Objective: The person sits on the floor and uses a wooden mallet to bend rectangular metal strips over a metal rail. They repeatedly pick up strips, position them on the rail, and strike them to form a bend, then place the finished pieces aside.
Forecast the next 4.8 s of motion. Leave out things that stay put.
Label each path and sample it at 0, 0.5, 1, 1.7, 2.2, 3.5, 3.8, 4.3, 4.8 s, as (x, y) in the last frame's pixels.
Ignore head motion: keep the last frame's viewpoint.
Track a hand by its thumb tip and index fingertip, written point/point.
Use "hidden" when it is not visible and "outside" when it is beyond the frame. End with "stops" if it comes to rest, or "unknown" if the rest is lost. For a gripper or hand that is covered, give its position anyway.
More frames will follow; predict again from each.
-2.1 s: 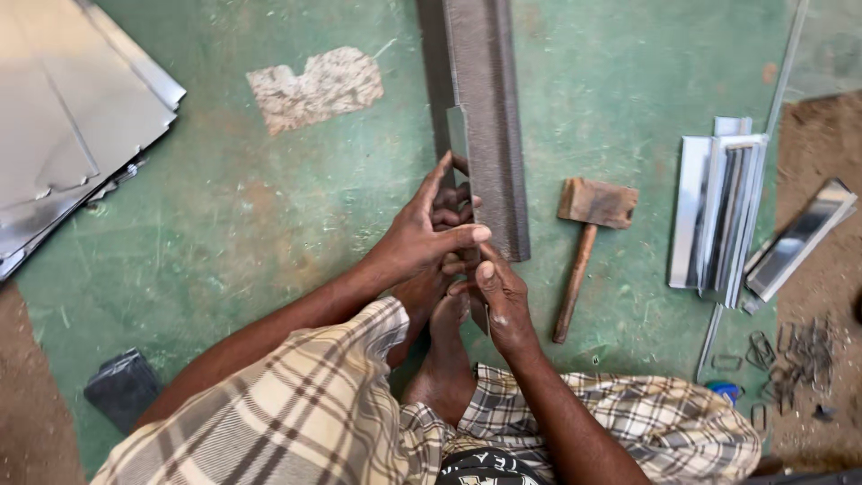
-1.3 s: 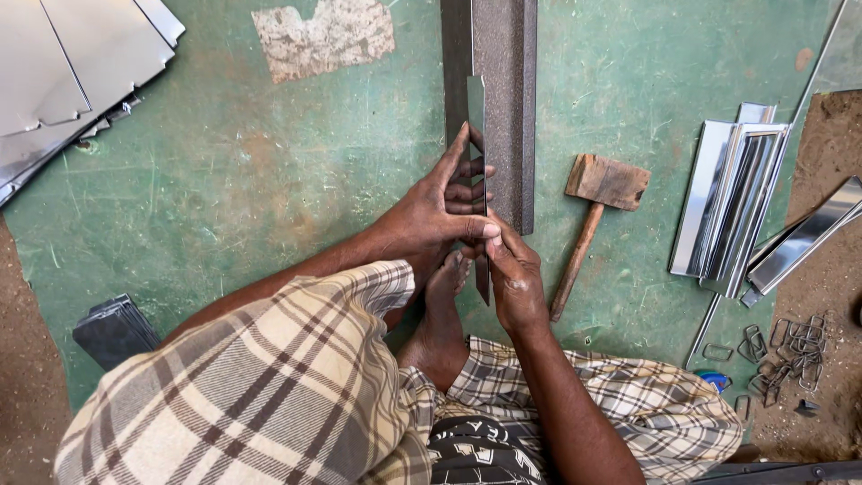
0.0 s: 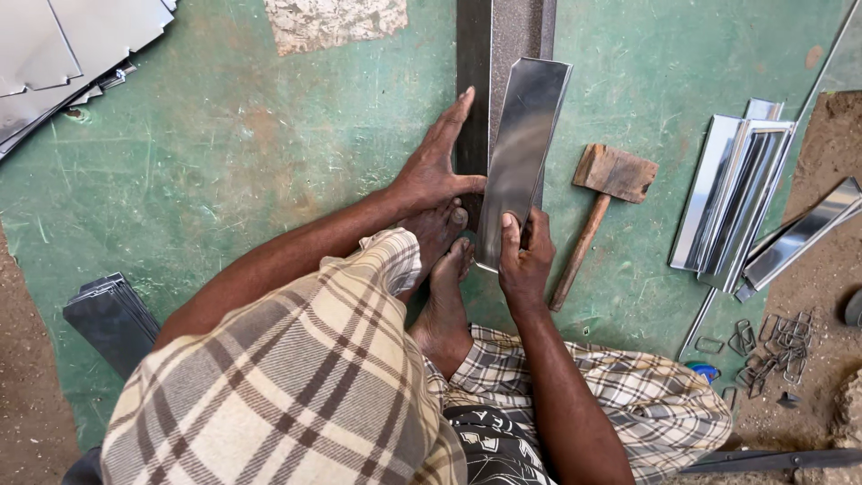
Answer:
shiny metal strip with folded edges: (521, 162) (523, 151) (478, 109) (578, 132) (464, 131) (468, 94) (452, 101) (475, 105) (477, 104)
shiny metal strip with folded edges: (524, 162) (526, 151) (475, 109) (442, 130) (459, 131) (413, 90) (410, 115) (471, 107) (477, 104)
left hand: (491, 192)/(470, 90) (496, 184)/(476, 88) (462, 118)/(460, 99) (444, 63)/(452, 65) (442, 71)/(453, 47) (393, 11)/(391, 1) (379, 28)/(366, 7) (464, 33)/(453, 1) (466, 41)/(457, 11)
right hand: (508, 218)/(515, 214) (513, 210)/(522, 201) (470, 186)/(496, 155) (550, 160)/(565, 131) (441, 179)/(476, 126) (490, 188)/(506, 156) (478, 189)/(495, 159) (487, 203)/(505, 172) (494, 196)/(508, 170)

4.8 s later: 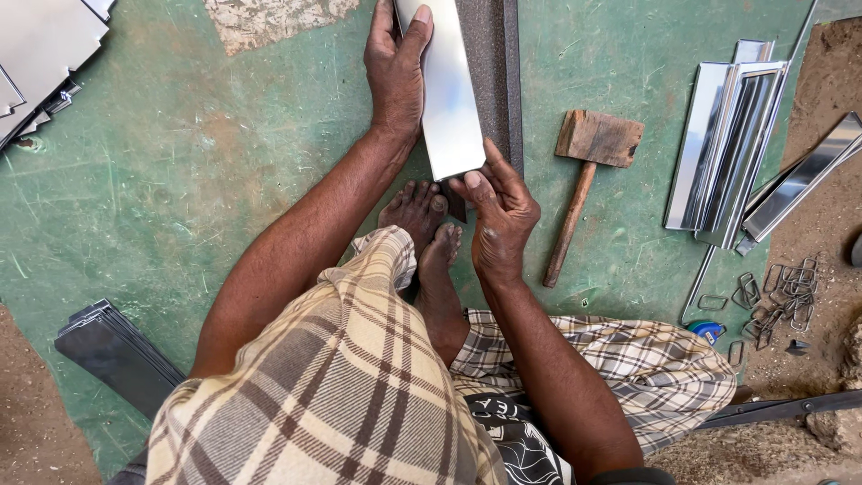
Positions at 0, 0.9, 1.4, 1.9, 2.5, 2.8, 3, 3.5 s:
wooden mallet: (593, 159) (590, 157) (506, 140) (782, 279) (525, 129) (517, 108) (518, 102) (558, 63)
shiny metal strip with folded edges: (446, 81) (429, 67) (427, 75) (431, 78) (428, 67) (427, 69) (443, 92) (437, 106)
shiny metal strip with folded edges: (446, 81) (429, 67) (427, 75) (431, 78) (428, 67) (427, 69) (443, 92) (437, 106)
left hand: (426, 14)/outside (439, 51)/outside (433, 50)/(387, 4) (434, 52)/(387, 6) (433, 42)/outside (440, 58)/(383, 5) (455, 125)/(412, 67) outside
right hand: (473, 178)/(485, 148) (543, 235)/(571, 232) (508, 242)/(485, 260) (600, 282)/(571, 256) (519, 221)/(513, 243) (515, 200)/(511, 226) (514, 192)/(508, 219) (547, 175)/(521, 203)

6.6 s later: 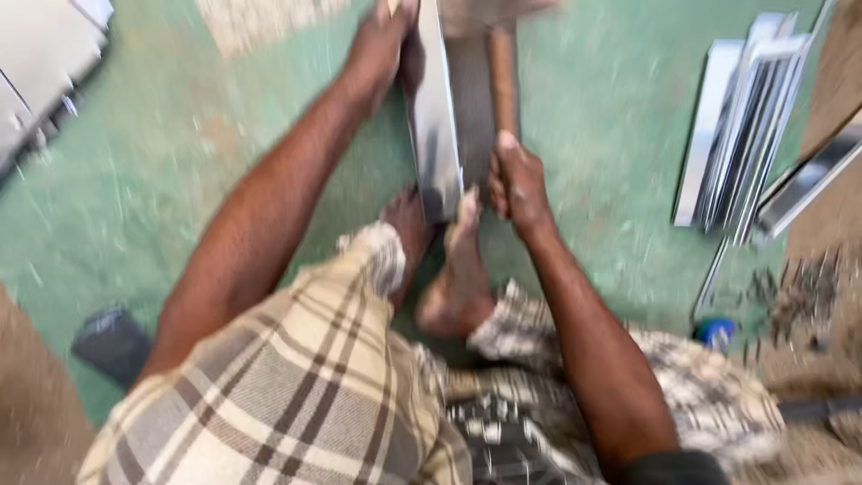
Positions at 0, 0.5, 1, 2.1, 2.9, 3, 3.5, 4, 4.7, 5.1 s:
wooden mallet: (500, 27) (504, 26) (629, 119) (761, 266) (578, 94) (699, 105) (622, 50) (523, 15) (569, 23) (569, 23)
shiny metal strip with folded edges: (434, 108) (434, 107) (436, 120) (426, 69) (431, 66) (431, 82) (431, 82) (426, 64) (580, 115) (731, 138)
shiny metal strip with folded edges: (434, 108) (434, 107) (435, 120) (425, 68) (430, 66) (430, 82) (430, 83) (425, 66) (574, 116) (729, 138)
left hand: outside/(435, 29) outside outside/(439, 38) (430, 46)/(390, 2) (428, 59)/(394, 16) (431, 59)/(405, 17) (427, 60)/(409, 22) (427, 74)/(404, 37) (528, 250)/(557, 178) (499, 216)/(520, 171)
right hand: (506, 131)/(500, 167) (518, 130)/(505, 173) (572, 222)/(531, 246) (678, 290)/(616, 264) (563, 197)/(525, 226) (581, 192)/(541, 211) (579, 130)/(534, 157) (530, 37)/(509, 79) (542, 170)/(562, 140) (720, 167)/(763, 127)

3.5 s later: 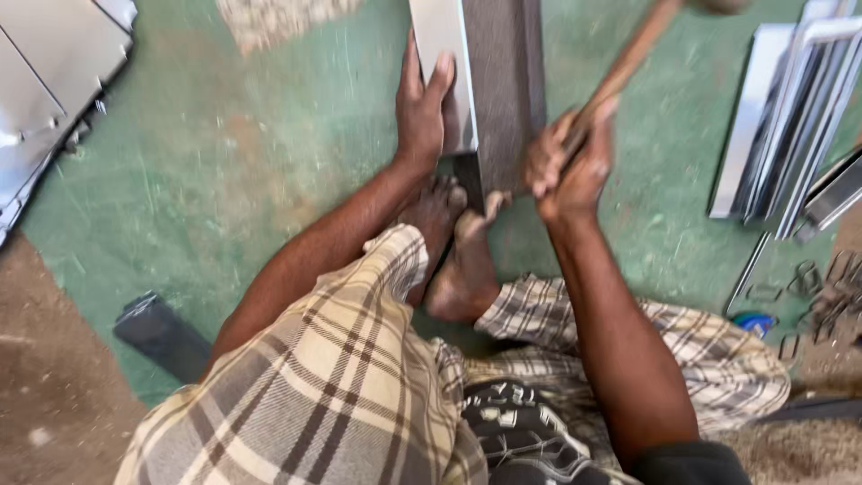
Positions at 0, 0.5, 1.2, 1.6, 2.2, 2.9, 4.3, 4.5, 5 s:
wooden mallet: (653, 30) outside (596, 1) stops
shiny metal strip with folded edges: (448, 70) (444, 51) (607, 101) (776, 119) (746, 129) (735, 122) (757, 103) stops
shiny metal strip with folded edges: (448, 70) (443, 52) (599, 101) (773, 119) (742, 129) (728, 123) (750, 101) hidden hidden
left hand: (445, 46)/(427, 6) (445, 61)/(422, 22) (547, 242)/(579, 169) (517, 209)/(540, 162) (449, 392)/(559, 388) (423, 178)/(447, 179) (238, 173)/(213, 138) (163, 303)/(113, 296) (219, 332)/(170, 354)
right hand: (604, 116)/(557, 145) (553, 18)/(530, 64) (564, 159)/(586, 126) (761, 151)/(813, 106) (721, 152)/(791, 117) (722, 144)/(773, 107) (687, 133)/(785, 96) (554, 230)/(565, 191) (512, 238)/(513, 219)

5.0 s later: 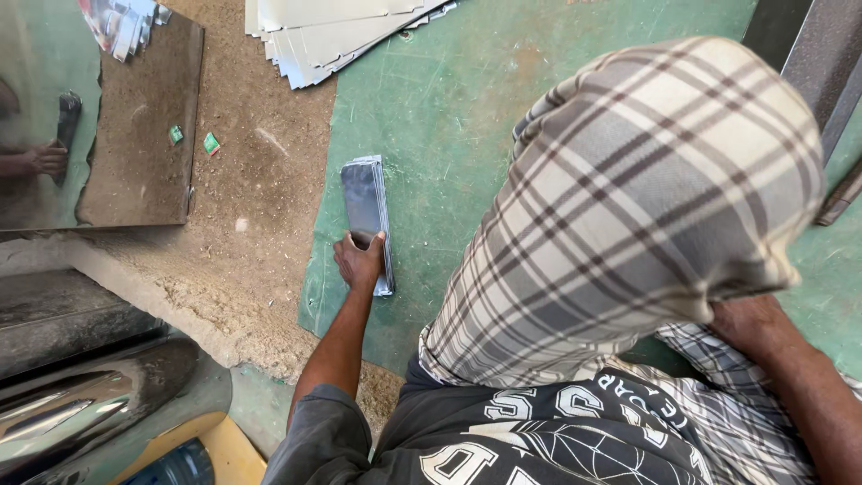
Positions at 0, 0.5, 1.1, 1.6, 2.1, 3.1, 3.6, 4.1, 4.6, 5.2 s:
wooden mallet: (842, 195) (842, 195) (842, 195) (842, 195) (842, 195) outside outside outside outside outside
flat metal strip with clipped corners: (362, 216) (361, 214) (409, 184) (731, 76) (683, 104) (649, 102) stops
left hand: (386, 231)/(344, 228) (384, 226)/(335, 223) (416, 195)/(408, 179) (712, 86)/(778, 52) (636, 154)/(697, 83) (732, 120)/(747, 82) (728, 117)/(742, 81) stops
right hand: (686, 294)/(692, 280) (682, 280)/(705, 279) (665, 287)/(691, 285) (847, 183)/(822, 175) (787, 139)/(792, 132) outside (818, 257)/(787, 260) (855, 266)/(792, 272) (816, 248)/(754, 270) (804, 254)/(764, 278)

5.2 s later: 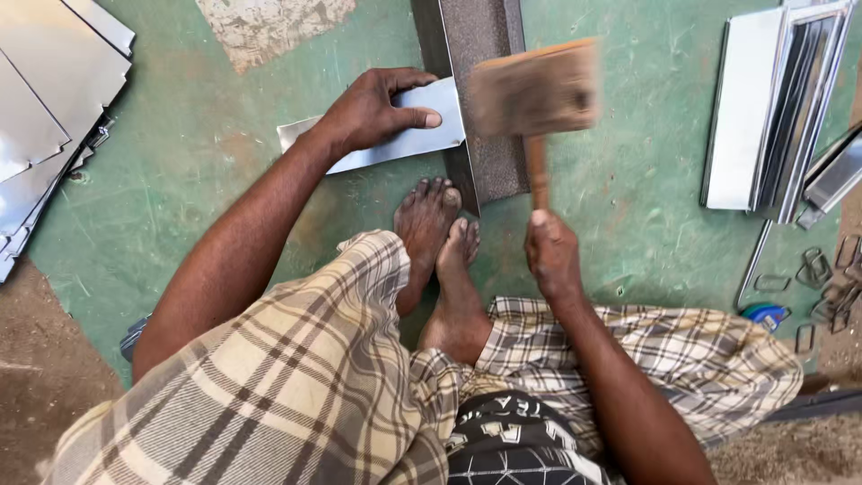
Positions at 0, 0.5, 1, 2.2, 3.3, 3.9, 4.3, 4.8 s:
wooden mallet: (535, 108) (590, 113) (696, 111) (609, 112) (609, 112) (634, 96) (572, 131) (708, 142)
flat metal strip with clipped corners: (374, 132) (378, 119) (371, 129) hidden (383, 169) stops
left hand: (438, 126)/(432, 80) (450, 113)/(440, 63) (436, 125)/(435, 91) unknown
right hand: (551, 218)/(539, 240) (579, 195)/(559, 217) (585, 223)/(548, 236) (562, 187)/(574, 168) (507, 135)/(506, 128) (625, 215)/(596, 228) (567, 242)/(550, 256) (584, 231)/(550, 250)

